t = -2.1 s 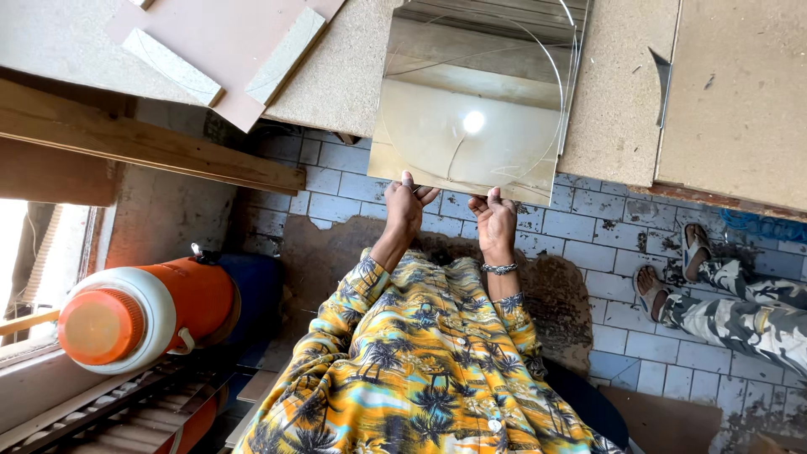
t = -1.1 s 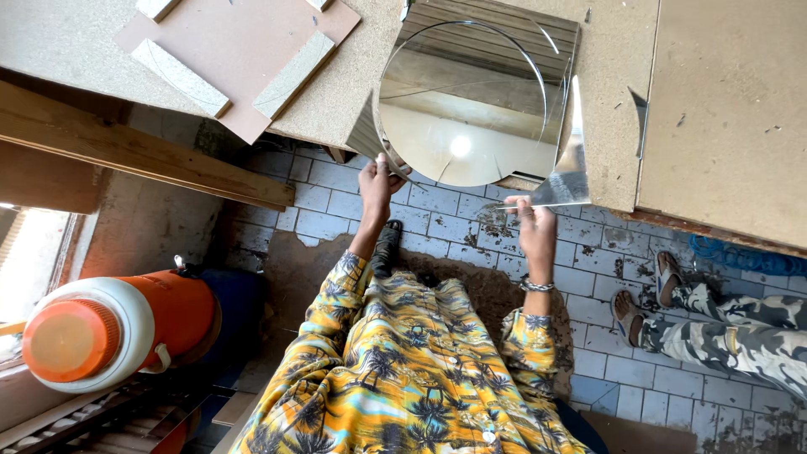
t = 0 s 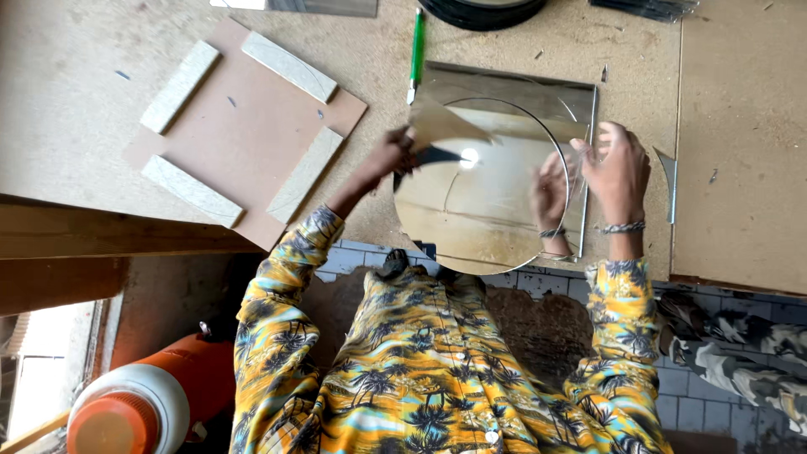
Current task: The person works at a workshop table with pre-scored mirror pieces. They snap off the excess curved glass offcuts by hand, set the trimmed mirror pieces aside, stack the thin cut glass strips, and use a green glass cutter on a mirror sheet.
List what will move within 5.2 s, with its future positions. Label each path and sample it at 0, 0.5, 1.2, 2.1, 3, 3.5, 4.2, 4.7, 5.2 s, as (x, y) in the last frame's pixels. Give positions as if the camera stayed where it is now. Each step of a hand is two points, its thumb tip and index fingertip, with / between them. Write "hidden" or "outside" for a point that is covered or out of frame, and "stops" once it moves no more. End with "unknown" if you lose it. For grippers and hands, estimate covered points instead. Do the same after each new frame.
curved mirror corner offcut: (435, 126) (421, 101) (492, 61) (518, 125) hidden hidden hidden hidden hidden
curved mirror corner offcut: (590, 145) (572, 140) (628, 115) (534, 110) hidden hidden hidden hidden hidden
left hand: (414, 128)/(422, 132) (409, 116)/(402, 102) (468, 71)/(472, 67) (540, 93)/(543, 118) unknown
right hand: (567, 144)/(594, 127) (560, 158)/(583, 147) (629, 130)/(642, 137) (545, 136)/(572, 71) outside outside (658, 114)/(685, 83) (488, 239)/(518, 205) (520, 236)/(559, 205)

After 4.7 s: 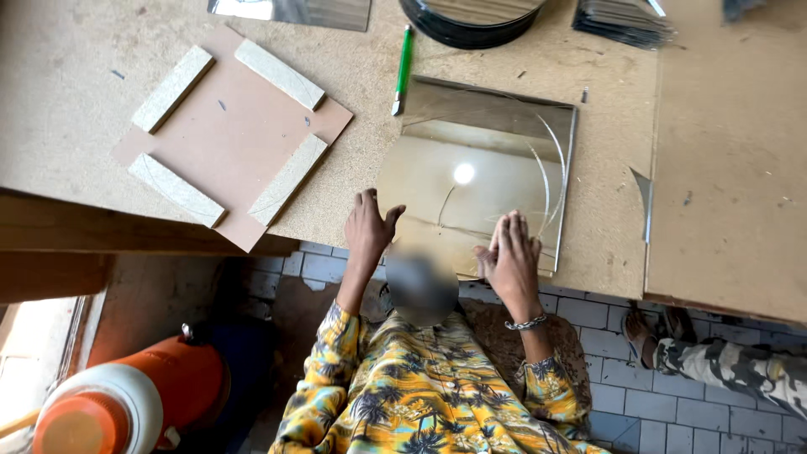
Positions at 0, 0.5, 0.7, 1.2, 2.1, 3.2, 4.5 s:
round mirror cut from a scored sheet: (456, 202) (467, 189) (476, 151) outside outside hidden hidden
round mirror cut from a scored sheet: hidden hidden hidden (473, 178) (473, 178) (474, 194) (464, 169)
curved mirror corner offcut: hidden hidden hidden hidden hidden (397, 243) (359, 216)
curved mirror corner offcut: hidden hidden hidden hidden hidden (544, 269) (541, 238)
left hand: (399, 207)/(373, 196) (404, 173)/(395, 186) (397, 124)/(397, 135) outside outside (424, 264)/(452, 248) (378, 225)/(394, 227)
right hand: (473, 250)/(503, 218) (505, 248)/(543, 219) (537, 194)/(556, 175) outside outside (509, 300)/(493, 288) (518, 257)/(504, 265)

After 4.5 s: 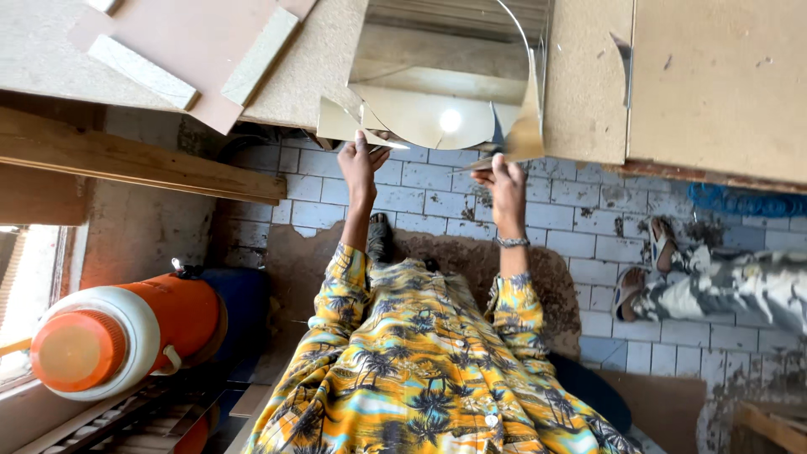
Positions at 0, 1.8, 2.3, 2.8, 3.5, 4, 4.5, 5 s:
round mirror cut from a scored sheet: (444, 66) (442, 94) (434, 118) (447, 98) (436, 81) (436, 69) (442, 69) (444, 79)
curved mirror corner offcut: hidden outside outside outside (499, 8) (512, 12) outside outside
left hand: (358, 131)/(376, 134) (371, 86)/(349, 76) (358, 91)/(333, 81) (350, 71)/(342, 73) (352, 46)/(357, 54) (354, 30)/(361, 46) (380, 45)/(372, 47) (388, 50)/(378, 52)

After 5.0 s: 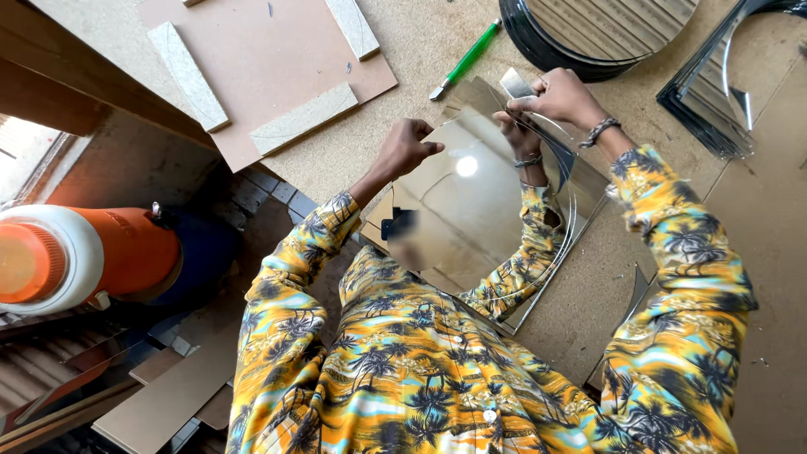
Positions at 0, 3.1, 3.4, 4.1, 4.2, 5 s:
round mirror cut from a scored sheet: (477, 204) (462, 216) (462, 216) (492, 209) (486, 224) (419, 258)
left hand: (442, 148)/(433, 140) (565, 123)/(574, 102) (536, 174)/(535, 153) (445, 254)/(451, 206) (417, 224)/(406, 178) (352, 239)/(357, 233)

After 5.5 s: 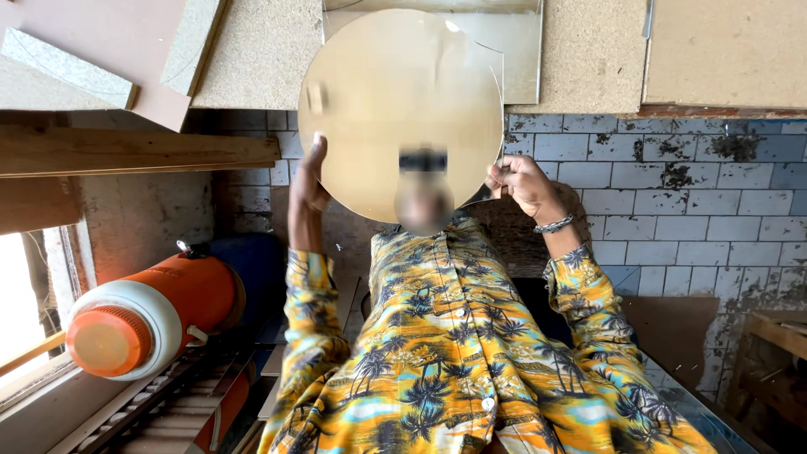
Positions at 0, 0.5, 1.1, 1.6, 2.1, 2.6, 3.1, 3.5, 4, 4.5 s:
round mirror cut from a scored sheet: (401, 119) (385, 130) (393, 153) (401, 159) (402, 135) (395, 94) (395, 89) (395, 114) (392, 131) (387, 127)
thin mirror edge shards: (484, 192) (513, 163) (515, 175) (527, 184) (575, 117) outside (584, 7) (533, 68) stops
left hand: (317, 139)/(331, 135) (303, 147)/(302, 151) (304, 161)/(308, 160) (317, 161)/(327, 156) (320, 139)/(325, 142) (307, 129)/(310, 118) (307, 141)/(316, 129) (302, 170)/(307, 158) (308, 197)/(310, 194) (304, 195)/(307, 197)
right hand: (491, 169)/(490, 175) (525, 125)/(516, 127) (498, 142)/(503, 158) (507, 161)/(514, 173) (575, 75)/(568, 90) outside outside (529, 115)/(524, 121) (522, 134)/(526, 141) (519, 133)/(520, 136)

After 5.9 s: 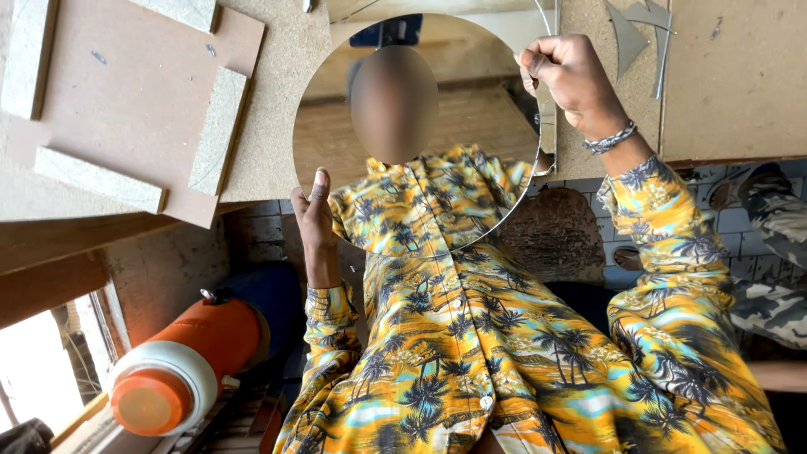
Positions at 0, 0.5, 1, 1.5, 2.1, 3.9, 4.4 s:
round mirror cut from a scored sheet: (416, 135) (409, 114) (381, 90) (388, 88) (398, 134) (438, 224) (432, 226)
left hand: (319, 178)/(313, 181) (298, 164)/(307, 185) (247, 132)/(256, 139) (250, 126)/(258, 147) (305, 80)/(303, 106) unknown
right hand: (521, 55)/(518, 70) (558, 135)/(549, 132) (520, 156)/(515, 153) (524, 163)/(515, 167) (474, 209)/(468, 218) (459, 255)/(448, 263) (458, 257)/(450, 258)

